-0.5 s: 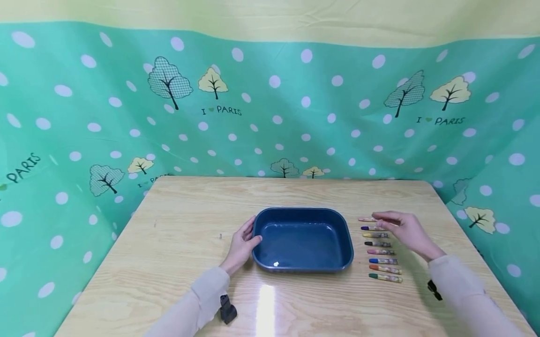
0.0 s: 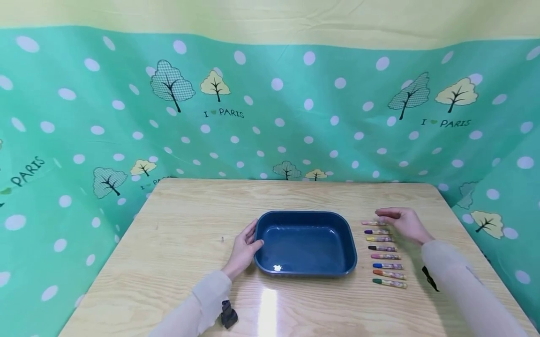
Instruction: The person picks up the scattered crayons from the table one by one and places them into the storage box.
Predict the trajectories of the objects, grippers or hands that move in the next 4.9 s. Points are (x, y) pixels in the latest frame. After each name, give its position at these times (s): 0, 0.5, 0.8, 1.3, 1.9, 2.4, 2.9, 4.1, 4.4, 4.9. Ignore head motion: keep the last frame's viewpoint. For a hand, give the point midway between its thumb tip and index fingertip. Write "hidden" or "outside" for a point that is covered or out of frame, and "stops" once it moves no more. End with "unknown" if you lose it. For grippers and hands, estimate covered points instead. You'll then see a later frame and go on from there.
peach crayon: (374, 223) (374, 223) (372, 222) (371, 222) (372, 215) (358, 213) (336, 214) (307, 230) (306, 232) (304, 247)
right hand: (378, 216) (373, 220) (371, 223) (371, 222) (371, 215) (357, 212) (333, 213) (303, 231) stops

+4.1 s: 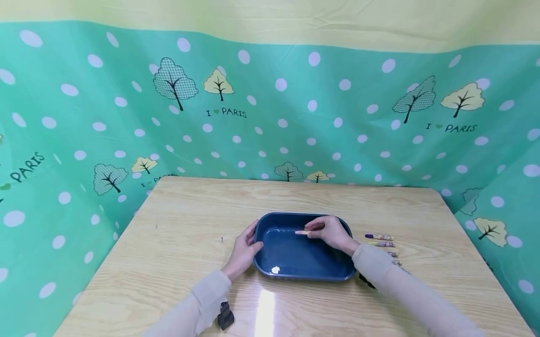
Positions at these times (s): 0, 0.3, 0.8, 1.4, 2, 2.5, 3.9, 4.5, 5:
peach crayon: (308, 232) (307, 235) (304, 250) stops
right hand: (304, 234) (303, 236) (302, 234) (301, 234) (302, 230) (314, 221) (376, 231) stops

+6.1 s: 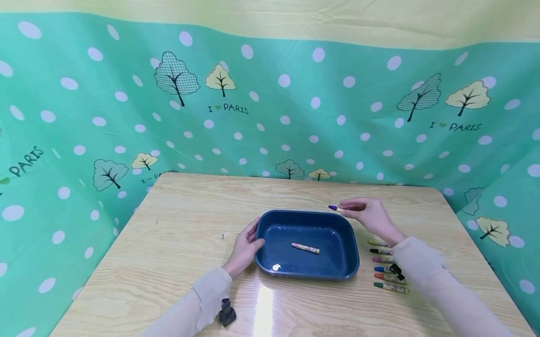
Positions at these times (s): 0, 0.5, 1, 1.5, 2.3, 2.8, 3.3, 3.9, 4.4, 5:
purple crayon: (341, 210) (320, 222) (307, 232) (307, 237) (306, 244) stops
right hand: (339, 208) (317, 222) (303, 233) (301, 237) (300, 234) (310, 226) (352, 218) (378, 231) (380, 241) (380, 243)

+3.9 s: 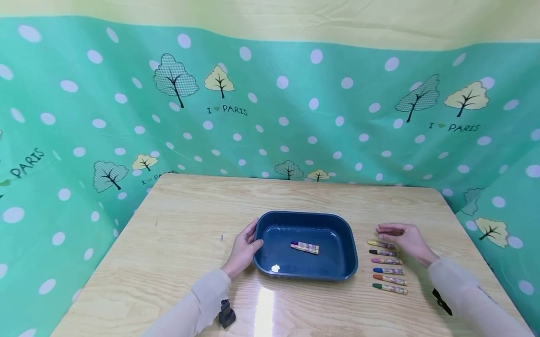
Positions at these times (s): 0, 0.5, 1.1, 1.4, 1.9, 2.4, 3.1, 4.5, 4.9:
yellow crayon: (381, 243) (380, 243) (379, 243) (380, 236) (363, 222) (338, 220) (310, 228) stops
right hand: (377, 232) (379, 242) (379, 243) (379, 236) (362, 222) (335, 219) (307, 227) (302, 235) (302, 233)

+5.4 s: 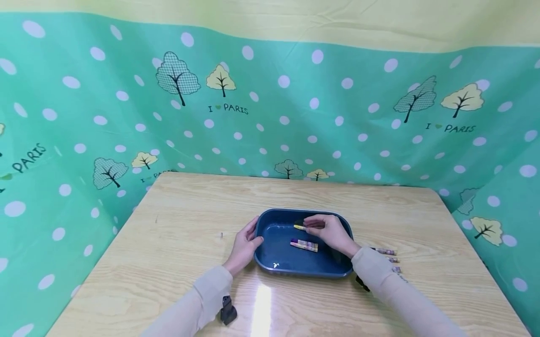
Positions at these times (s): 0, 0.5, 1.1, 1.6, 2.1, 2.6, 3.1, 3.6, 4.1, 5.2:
black crayon: (384, 251) (384, 251) (384, 251) (384, 251) (384, 251) (381, 247) (383, 244) (379, 234) (366, 226) (328, 223)
right hand: (303, 228) (319, 223) (360, 222) (377, 237) (382, 247) (381, 250) (383, 246) (380, 236) (366, 227) (328, 224)

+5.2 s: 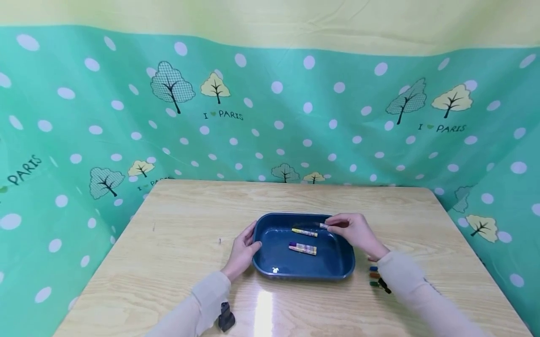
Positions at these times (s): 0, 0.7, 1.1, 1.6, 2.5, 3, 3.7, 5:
black crayon: (325, 226) (303, 230) (302, 236) (303, 241) stops
right hand: (325, 227) (302, 232) (301, 237) (301, 231) (309, 228) (332, 224) (368, 233) (377, 257)

